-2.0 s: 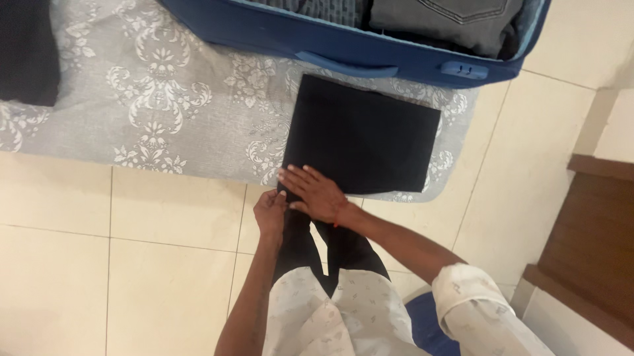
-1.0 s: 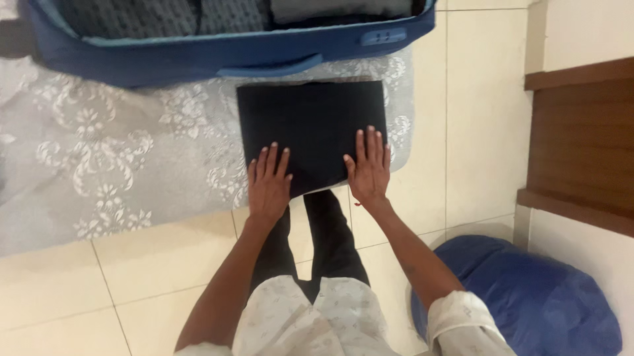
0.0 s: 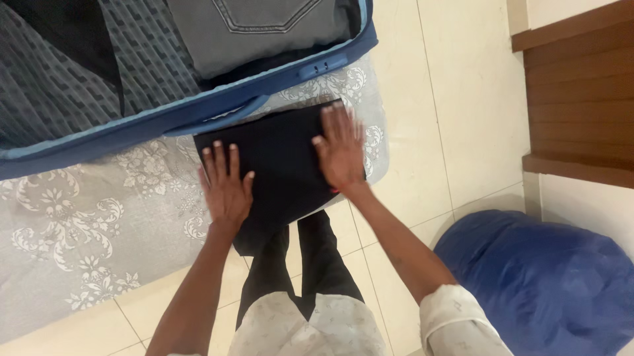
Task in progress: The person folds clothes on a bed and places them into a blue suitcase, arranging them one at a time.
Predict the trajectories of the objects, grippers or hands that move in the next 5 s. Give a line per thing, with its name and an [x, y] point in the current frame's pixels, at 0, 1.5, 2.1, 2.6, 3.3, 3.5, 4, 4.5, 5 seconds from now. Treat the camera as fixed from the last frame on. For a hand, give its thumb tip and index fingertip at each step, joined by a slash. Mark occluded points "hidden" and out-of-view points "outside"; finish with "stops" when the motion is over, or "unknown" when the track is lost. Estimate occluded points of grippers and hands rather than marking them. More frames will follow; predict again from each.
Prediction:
folded black trousers: [277, 173] [277, 159] [278, 162] [270, 168] [277, 176] [276, 172] [279, 172] [283, 170] [301, 163]
left hand: [254, 170]/[234, 143] [260, 236]/[258, 229] [253, 231]/[248, 227] [198, 155]/[189, 149] [202, 176]/[197, 166] [205, 167]/[203, 157] [231, 239]/[245, 229] [229, 185]/[214, 181] [256, 217]/[254, 213]
right hand: [314, 140]/[325, 111] [353, 170]/[361, 166] [357, 165]/[364, 159] [325, 126]/[335, 113] [349, 152]/[345, 128] [349, 152]/[345, 130] [371, 185]/[358, 176] [353, 166]/[362, 159] [362, 134]/[362, 125]

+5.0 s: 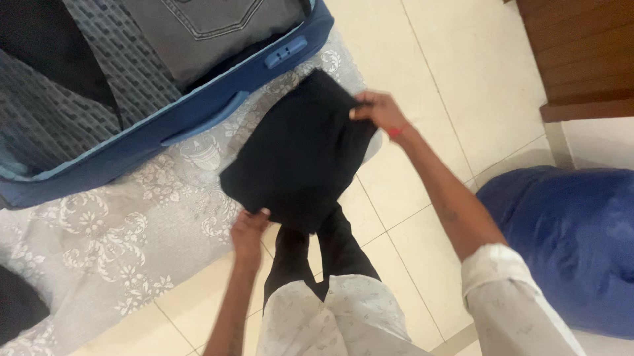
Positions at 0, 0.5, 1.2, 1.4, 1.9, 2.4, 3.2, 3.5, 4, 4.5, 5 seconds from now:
folded black trousers: [299, 153] [310, 140] [312, 149] [314, 147] [306, 138] [310, 134] [309, 137] [312, 140] [315, 135] [323, 139] [333, 163]
left hand: [267, 212]/[264, 209] [251, 183]/[231, 173] [258, 189]/[250, 183] [258, 190]/[248, 182] [272, 138]/[259, 129] [283, 109]/[268, 103] [268, 166]/[261, 162] [268, 181]/[264, 180] [278, 143]/[277, 137] [293, 145]/[296, 129] [293, 175]/[295, 149]
right hand: [354, 115]/[353, 107] [358, 124]/[371, 122] [342, 181]/[347, 175] [340, 185]/[341, 178] [341, 113]/[361, 111] [341, 102]/[363, 85] [342, 165]/[343, 170] [345, 163]/[344, 161] [360, 142]/[344, 143] [362, 133]/[350, 138] [372, 144]/[360, 122]

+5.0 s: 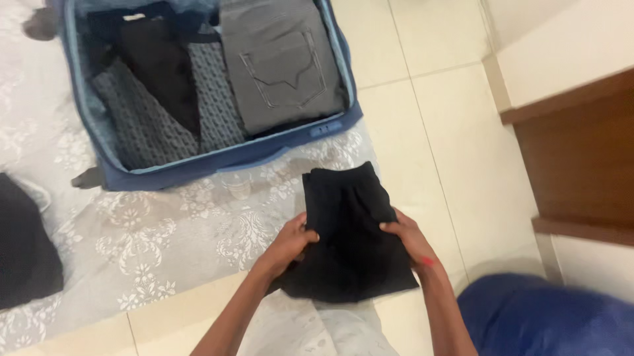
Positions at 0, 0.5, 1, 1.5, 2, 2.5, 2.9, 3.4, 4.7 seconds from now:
folded black trousers: [349, 235] [173, 156] [72, 40] [107, 47] [102, 45] [96, 48] [93, 51] [78, 49] [88, 57]
left hand: [316, 238]/[320, 218] [179, 184]/[180, 145] [84, 86]/[68, 65] [123, 126]/[78, 82] [105, 112]/[96, 81] [107, 128]/[107, 129] [115, 133]/[118, 135] [131, 123]/[133, 117] [133, 77]/[101, 34]
right hand: [382, 227]/[374, 208] [282, 133]/[271, 100] [175, 50]/[177, 40] [217, 88]/[220, 74] [223, 105]/[235, 95] [222, 108]/[235, 96] [217, 111]/[230, 95] [201, 99]/[216, 82] [150, 128]/[151, 93]

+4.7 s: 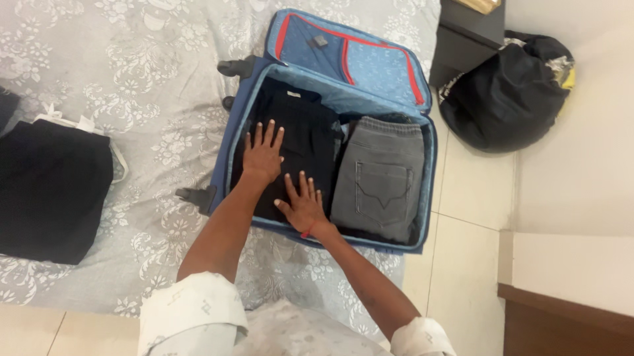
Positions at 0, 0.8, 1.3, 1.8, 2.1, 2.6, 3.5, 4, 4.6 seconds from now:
folded black trousers: [295, 156] [293, 140] stops
left hand: [282, 158]/[281, 126] [283, 197]/[272, 196] [278, 221]/[278, 191] [275, 227]/[274, 189] [278, 235]/[272, 191] [269, 234]/[276, 198] [229, 265]/[227, 234] [175, 267]/[164, 257] [91, 237]/[72, 252]
right hand: [278, 200]/[288, 175] [284, 227]/[287, 198] [286, 230]/[294, 197] [281, 233]/[292, 195] [277, 232]/[291, 192] [269, 234]/[286, 194] [238, 262]/[239, 226] [190, 292]/[191, 260] [149, 269]/[155, 243]

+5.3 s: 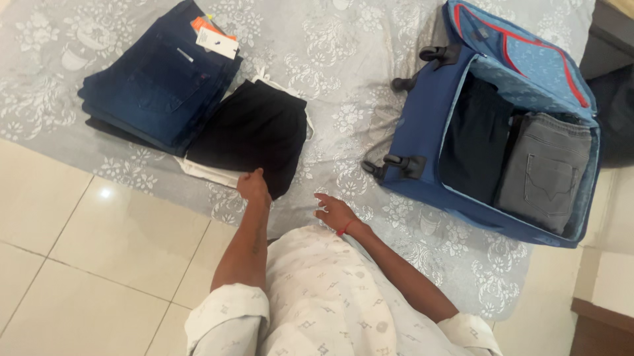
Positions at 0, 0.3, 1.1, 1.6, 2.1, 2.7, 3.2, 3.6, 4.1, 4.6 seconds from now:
black drawstring shorts: [253, 136] [252, 135] [251, 128] [289, 117] [337, 224] [399, 291] [462, 314] [510, 329] [492, 281] [491, 278]
left hand: [261, 170]/[257, 174] [260, 163]/[255, 164] [260, 149]/[255, 149] [297, 120]/[296, 114] [312, 224]/[308, 223] [348, 275]/[348, 268] [395, 292]/[397, 277] [435, 300]/[430, 283] [407, 282]/[394, 270] [408, 279]/[401, 275]
right hand: [316, 213]/[317, 195] [316, 211]/[317, 194] [317, 206]/[317, 192] [336, 158]/[315, 164] [377, 202]/[360, 195] [415, 277]/[417, 255] [478, 316]/[478, 298] [512, 327]/[511, 307] [502, 307]/[508, 302] [495, 308]/[499, 305]

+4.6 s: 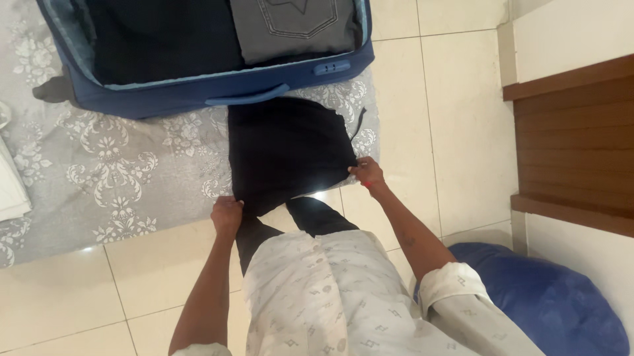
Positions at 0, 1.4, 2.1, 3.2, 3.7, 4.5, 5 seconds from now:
black drawstring shorts: [289, 153] [269, 146] [267, 145] [272, 150] [271, 150] [275, 122] [273, 148]
left hand: [241, 199]/[233, 199] [221, 193]/[211, 192] [222, 191]/[217, 191] [225, 123]/[208, 114] [225, 119]/[219, 115] [203, 149]/[213, 129] [233, 203]/[244, 192]
right hand: [350, 168]/[358, 161] [266, 184]/[255, 168] [237, 131]/[229, 110] [307, 125]/[311, 101] [312, 129]/[315, 113] [356, 143]/[345, 123] [332, 176]/[322, 166]

